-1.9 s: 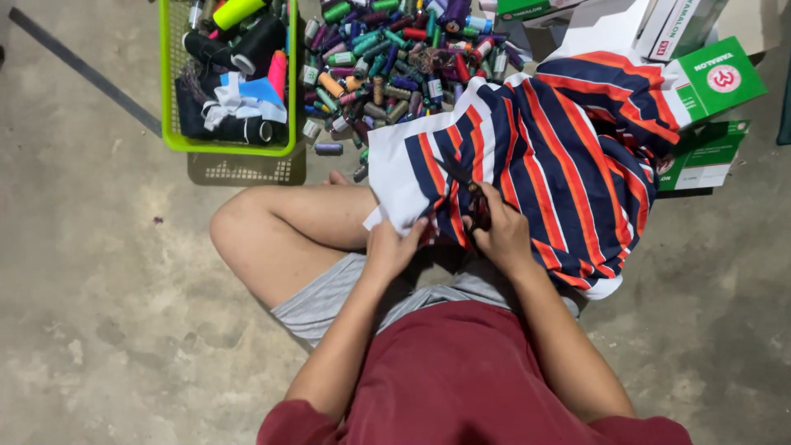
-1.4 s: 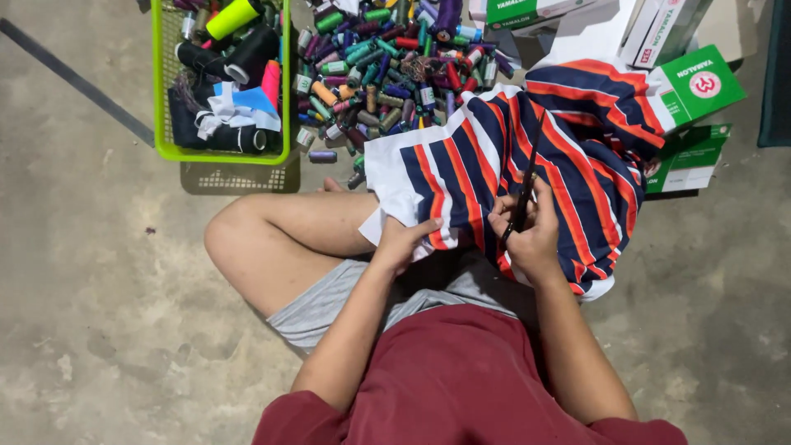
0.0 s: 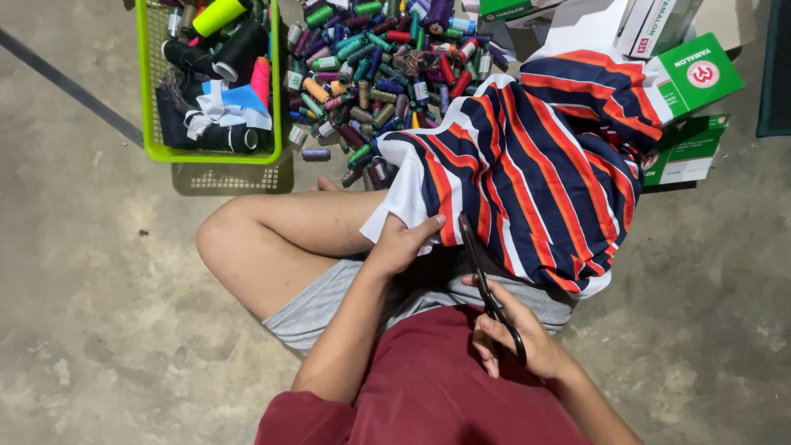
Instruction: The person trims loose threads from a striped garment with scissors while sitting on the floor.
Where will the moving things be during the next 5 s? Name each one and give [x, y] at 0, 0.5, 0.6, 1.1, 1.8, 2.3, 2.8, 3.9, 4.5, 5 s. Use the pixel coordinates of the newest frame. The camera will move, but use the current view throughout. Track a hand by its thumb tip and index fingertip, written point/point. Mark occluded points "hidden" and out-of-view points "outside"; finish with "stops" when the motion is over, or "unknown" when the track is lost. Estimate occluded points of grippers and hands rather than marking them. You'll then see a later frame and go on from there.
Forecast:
black scissors: [486, 292] [480, 288] [479, 287] [477, 285] [474, 285] [473, 286] [470, 287] [473, 285] [470, 276] [476, 292]
left hand: [442, 217]/[434, 190] [443, 225]/[436, 193] [443, 228]/[432, 193] [447, 243]/[439, 210] [444, 250]/[437, 215] [444, 243]/[441, 206] [451, 227]/[441, 199] [450, 225]/[438, 196] [446, 243]/[438, 213] [458, 259]/[450, 240]
right hand: [480, 317]/[461, 283] [466, 311]/[457, 271] [465, 311]/[457, 270] [461, 311]/[457, 270] [457, 311]/[455, 269] [454, 307]/[452, 270] [451, 309]/[451, 269] [464, 314]/[450, 274] [451, 310]/[452, 262] [455, 326]/[457, 273]

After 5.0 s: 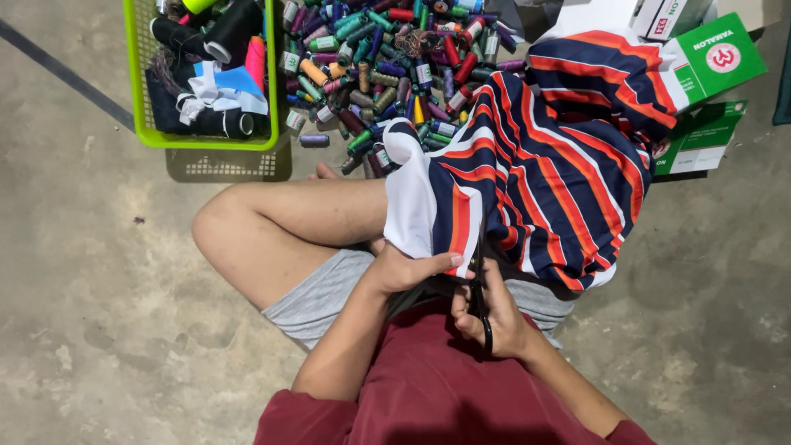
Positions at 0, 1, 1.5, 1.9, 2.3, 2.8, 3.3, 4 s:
navy, orange and white striped garment: [541, 163] [536, 160] [537, 156] [509, 131] [520, 144] [527, 146] [525, 150] [523, 152]
black scissors: [478, 287] [476, 284] [500, 199] [718, 204] [550, 217] [490, 261] [465, 269] [459, 263]
left hand: [462, 255]/[453, 234] [427, 201]/[410, 182] [404, 155]/[384, 151] [378, 178]/[364, 141] [390, 219]/[375, 200] [400, 195]/[388, 164] [429, 206]/[431, 202] [430, 211]/[435, 210]
right hand: [457, 321]/[459, 267] [470, 318]/[468, 273] [509, 225]/[511, 182] [738, 188]/[723, 170] [530, 241]/[552, 203] [469, 274]/[474, 235] [460, 289]/[450, 271] [450, 279]/[441, 262]

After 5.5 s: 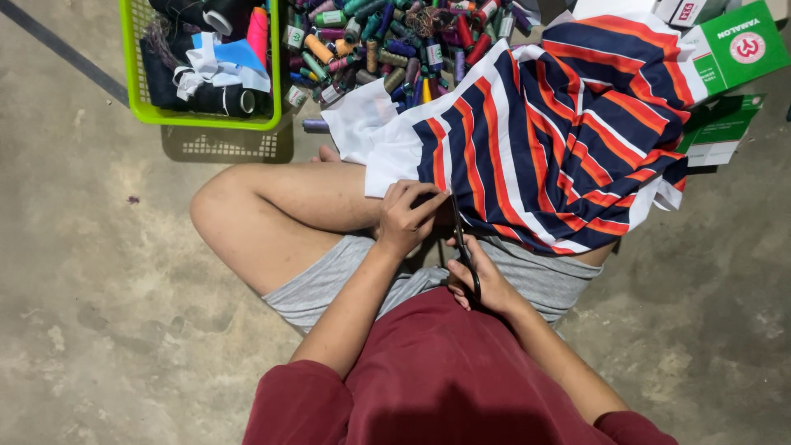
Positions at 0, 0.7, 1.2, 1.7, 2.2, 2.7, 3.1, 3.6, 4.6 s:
navy, orange and white striped garment: [538, 136] [541, 136] [551, 136] [544, 132] [556, 126] [565, 124] [559, 128] [562, 142] [556, 138]
black scissors: [461, 247] [461, 243] [463, 249] [493, 196] [521, 189] [537, 191] [561, 194] [566, 206] [538, 253]
left hand: [439, 197]/[447, 197] [413, 151]/[403, 151] [372, 110]/[364, 107] [410, 145]/[399, 143] [416, 128]/[410, 127] [402, 142]/[404, 140] [386, 162]/[401, 157] [371, 163]/[416, 154] [432, 165]/[411, 149]
right hand: [452, 262]/[446, 246] [451, 259]/[444, 244] [451, 275]/[448, 248] [477, 212]/[499, 175] [496, 197]/[521, 158] [508, 211]/[535, 170] [524, 227]/[558, 181] [524, 236]/[560, 190] [500, 274]/[522, 222]

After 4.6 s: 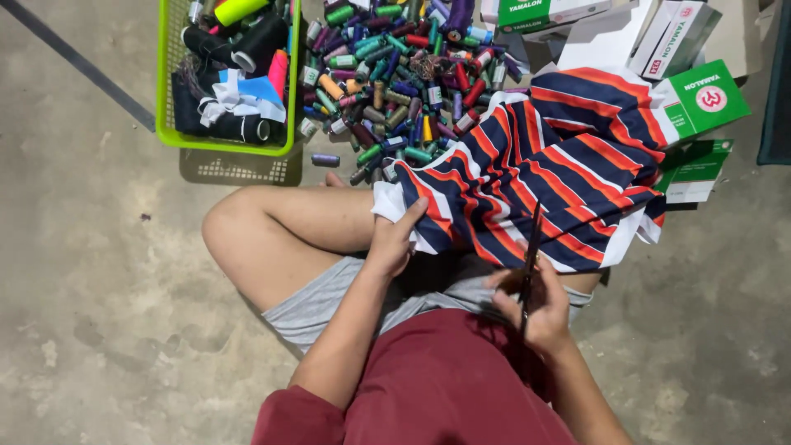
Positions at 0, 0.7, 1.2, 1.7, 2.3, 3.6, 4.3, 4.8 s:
black scissors: [528, 274] [491, 295] [491, 295] [490, 290] [491, 297] [502, 312] [500, 218] [570, 213]
left hand: [431, 191]/[413, 177] [447, 223]/[434, 181] [451, 237]/[438, 186] [447, 249]/[441, 189] [451, 259]/[449, 197] [438, 261]/[443, 207] [424, 180]/[409, 175] [404, 158]/[407, 157]
right hand: [493, 293]/[513, 245] [490, 334]/[467, 292] [482, 329]/[466, 285] [481, 331]/[465, 284] [479, 338]/[466, 289] [488, 350]/[480, 297] [483, 241]/[495, 202] [530, 235]/[561, 197]

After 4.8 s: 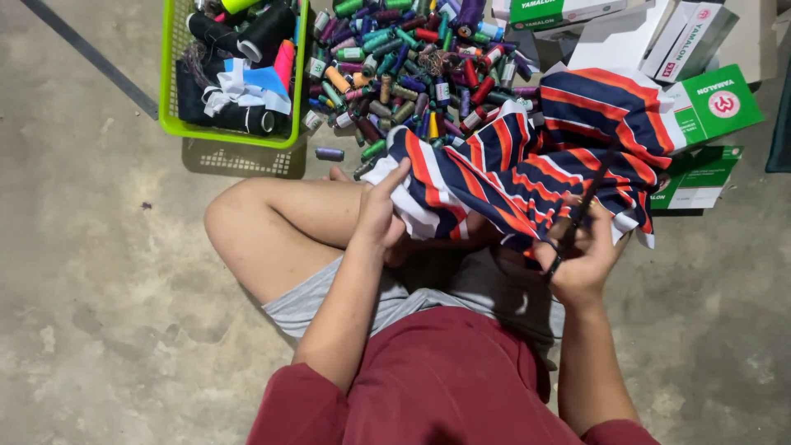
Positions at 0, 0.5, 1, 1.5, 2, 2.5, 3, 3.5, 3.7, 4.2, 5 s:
black scissors: [577, 216] [594, 224] [599, 217] [607, 228] [602, 241] [500, 283] [500, 292] [503, 303] [505, 304] [502, 297] [499, 292]
left hand: [412, 154]/[414, 153] [430, 178]/[415, 164] [450, 208]/[422, 196] [441, 197]/[435, 192] [469, 204]/[455, 168] [438, 166]/[438, 146] [449, 192]/[460, 165] [442, 185]/[459, 169] [445, 188]/[462, 169] [475, 231]/[469, 177] [476, 238]/[472, 180]
right hand: [536, 237]/[569, 200] [542, 251]/[576, 212] [548, 249]/[585, 211] [551, 258]/[590, 220] [556, 268]/[587, 218] [491, 330]/[473, 270] [484, 336]/[471, 278] [484, 345]/[473, 289] [488, 343]/[476, 289] [482, 332]/[475, 280] [481, 325]/[476, 275]

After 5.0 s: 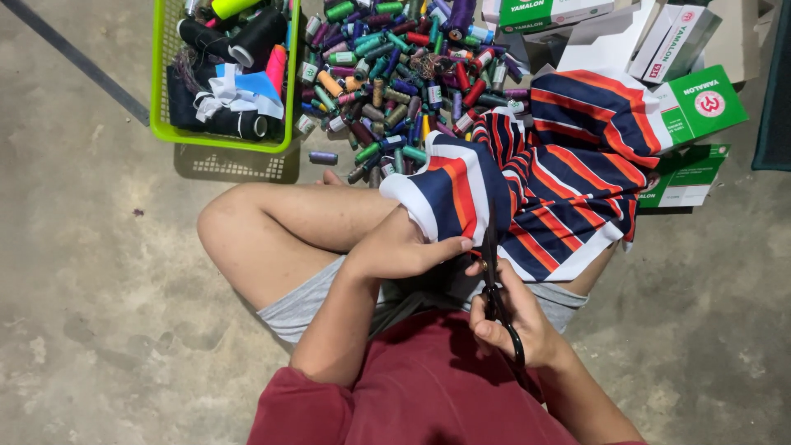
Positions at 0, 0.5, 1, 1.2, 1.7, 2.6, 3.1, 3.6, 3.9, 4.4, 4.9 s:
black scissors: [492, 294] [491, 293] [488, 290] [487, 290] [491, 302] [497, 296] [488, 284] [487, 281] [487, 284] [484, 280] [487, 286]
left hand: [468, 241]/[463, 183] [463, 242]/[464, 190] [462, 244]/[465, 199] [461, 245]/[467, 203] [463, 214]/[466, 182] [453, 209]/[462, 186] [459, 224]/[471, 206] [458, 233]/[470, 200] [462, 237]/[475, 221] [459, 240]/[472, 213] [451, 216]/[461, 194]
right hand: [475, 327]/[469, 277] [471, 323]/[469, 281] [466, 322]/[464, 284] [466, 320]/[463, 282] [469, 336]/[465, 286] [489, 337]/[471, 286] [465, 325]/[463, 269] [463, 325]/[462, 267] [467, 322]/[463, 268] [462, 313]/[461, 267] [466, 321]/[466, 267]

